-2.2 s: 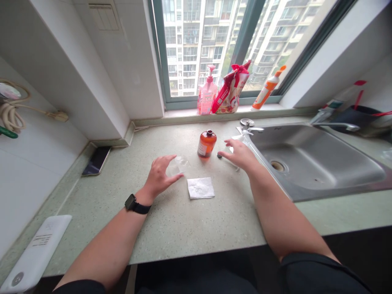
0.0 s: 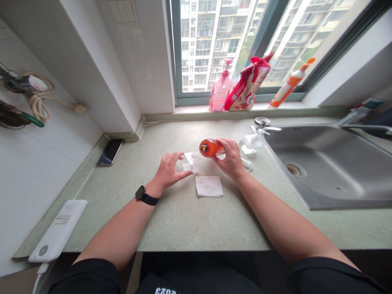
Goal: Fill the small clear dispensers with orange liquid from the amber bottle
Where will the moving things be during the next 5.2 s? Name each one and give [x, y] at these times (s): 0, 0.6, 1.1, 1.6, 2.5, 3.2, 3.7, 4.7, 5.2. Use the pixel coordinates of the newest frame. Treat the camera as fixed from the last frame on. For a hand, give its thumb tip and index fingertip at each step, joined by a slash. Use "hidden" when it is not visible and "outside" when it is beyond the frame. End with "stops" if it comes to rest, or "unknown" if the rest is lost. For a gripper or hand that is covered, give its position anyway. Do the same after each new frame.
right hand: [213, 154]/[214, 141] [217, 154]/[213, 141] [219, 154]/[213, 140] [220, 154]/[214, 140] [220, 153]/[214, 139] [221, 153]/[214, 138] stops

